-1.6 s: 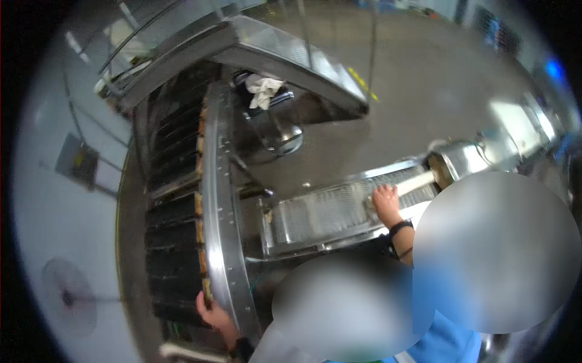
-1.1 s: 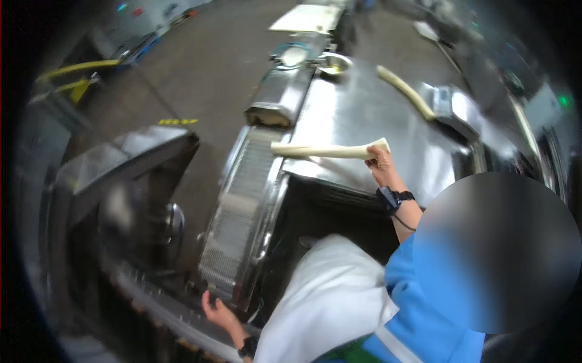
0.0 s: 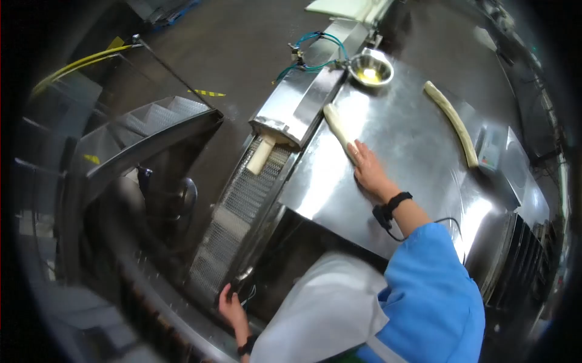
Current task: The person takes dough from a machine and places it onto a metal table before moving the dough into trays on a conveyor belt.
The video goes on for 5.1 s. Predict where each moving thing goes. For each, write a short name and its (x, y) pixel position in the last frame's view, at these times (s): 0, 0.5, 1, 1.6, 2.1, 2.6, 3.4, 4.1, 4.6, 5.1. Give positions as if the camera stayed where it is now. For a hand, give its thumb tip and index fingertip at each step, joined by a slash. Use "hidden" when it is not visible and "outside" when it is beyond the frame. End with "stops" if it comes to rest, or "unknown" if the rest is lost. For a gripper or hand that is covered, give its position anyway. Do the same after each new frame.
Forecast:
pale dough log: (344, 136) (323, 179) (366, 175) (345, 181) (279, 249) outside outside stops
pale dough log: (261, 155) (261, 155) (255, 169) (253, 230) outside outside outside stops
left hand: (235, 295)/(228, 286) (229, 296)/(224, 288) (241, 198)/(234, 188) (242, 260)/(243, 256) outside outside outside outside outside unknown
right hand: (361, 166)/(354, 145) (345, 212)/(336, 204) (387, 220)/(393, 203) (347, 211)/(345, 206) (254, 264)/(255, 258) outside (217, 359)/(216, 356) (223, 348)/(218, 343) outside unknown

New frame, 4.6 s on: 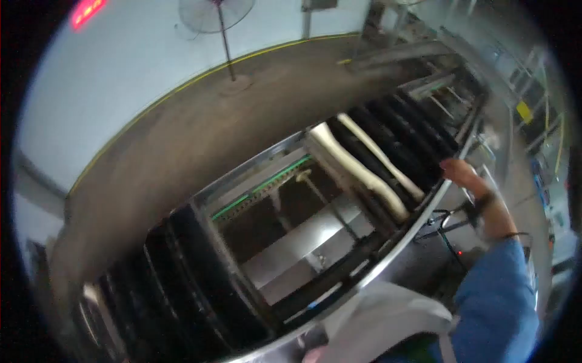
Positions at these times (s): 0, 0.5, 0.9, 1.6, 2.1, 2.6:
pale dough log: (511, 199) (511, 199) (511, 199) (482, 189) (514, 121) (445, 143)
pale dough log: hidden hidden (529, 237) hidden hidden (492, 206)
pale dough log: (98, 313) (123, 303) (165, 284) (199, 296) (247, 307) (247, 307)

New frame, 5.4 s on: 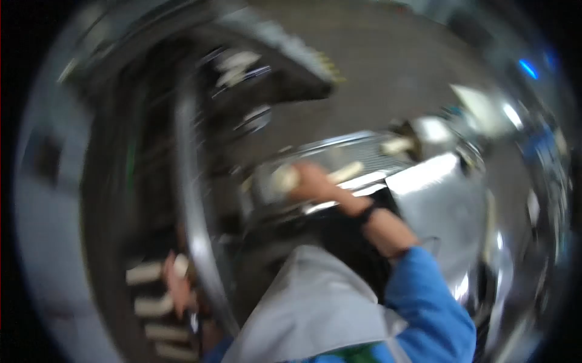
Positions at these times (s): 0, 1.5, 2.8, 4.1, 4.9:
pale dough log: (397, 145) hidden (476, 237) (433, 209) (443, 207)
pale dough log: hidden hidden (406, 150) (387, 158) (423, 215)

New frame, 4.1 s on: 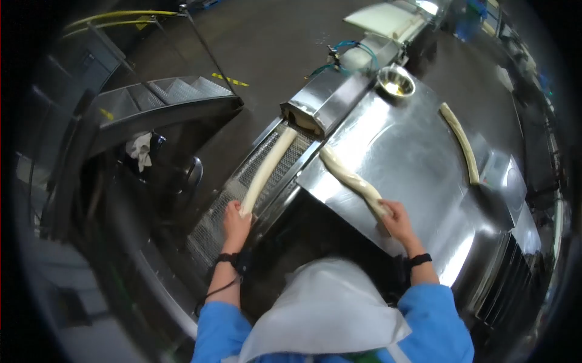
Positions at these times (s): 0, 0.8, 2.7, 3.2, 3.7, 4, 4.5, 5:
pale dough log: (355, 182) (361, 177) (361, 177) (361, 177) (352, 177) (353, 173) (153, 248) (129, 300)
pale dough log: (266, 170) (327, 213) hidden (342, 190) (342, 185) (342, 181) (159, 266) (139, 321)
pale dough log: hidden (289, 146) hidden (232, 215) (121, 273) (118, 320) (136, 355) (136, 355)
left hand: (248, 214)/(238, 203) (315, 222)/(328, 214) unknown
right hand: (387, 218)/(382, 205) (339, 209)/(343, 193) unknown

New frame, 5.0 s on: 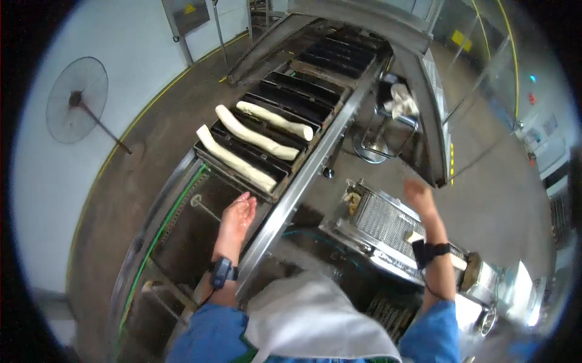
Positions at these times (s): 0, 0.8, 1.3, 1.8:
pale dough log: (255, 137) (255, 137) (255, 137) (244, 144)
pale dough log: (234, 161) (237, 149) (234, 165) (223, 166)
pale dough log: (441, 252) (423, 136) (286, 111) (286, 111)
left hand: (246, 202)/(248, 195) (249, 164)/(238, 159) (232, 156)/(223, 160) (247, 145)/(242, 150)
right hand: (406, 195)/(407, 183) (451, 112)/(447, 105) (419, 176)/(420, 162) (449, 209)/(450, 202)

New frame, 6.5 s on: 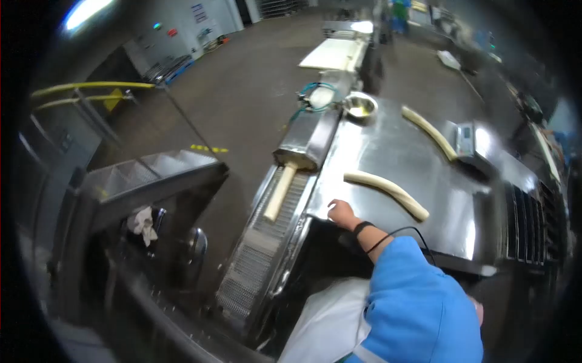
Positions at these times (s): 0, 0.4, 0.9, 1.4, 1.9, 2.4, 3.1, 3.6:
pale dough log: (391, 189) (391, 189) (391, 189) (367, 190) (369, 192) (370, 193) (125, 348) outside
pale dough log: (280, 191) (275, 195) (277, 205) (360, 204) (362, 208) (364, 211) outside outside

